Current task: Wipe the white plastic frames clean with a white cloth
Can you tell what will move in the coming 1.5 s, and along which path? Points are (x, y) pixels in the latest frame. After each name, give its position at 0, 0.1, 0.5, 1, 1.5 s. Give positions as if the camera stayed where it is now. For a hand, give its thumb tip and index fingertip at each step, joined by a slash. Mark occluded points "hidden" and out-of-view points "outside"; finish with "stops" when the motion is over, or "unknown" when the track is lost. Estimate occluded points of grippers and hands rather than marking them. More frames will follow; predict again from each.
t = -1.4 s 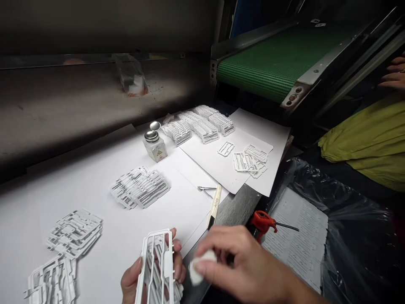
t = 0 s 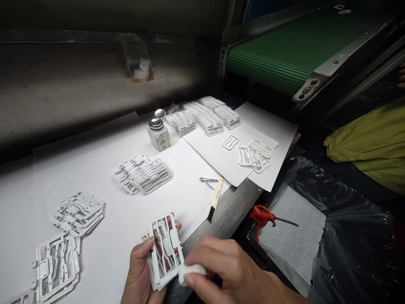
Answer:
small white cloth wad: (192, 273) (190, 268) (166, 276) (178, 224) (177, 234)
left hand: (156, 234)/(165, 221) (155, 235)/(165, 222) (157, 233)/(167, 221) (152, 236)/(153, 219) (154, 235)/(159, 222)
right hand: (186, 285)/(181, 278) (189, 282)/(182, 271) (175, 286)/(170, 277) (184, 234)/(176, 226) (177, 242)/(170, 232)

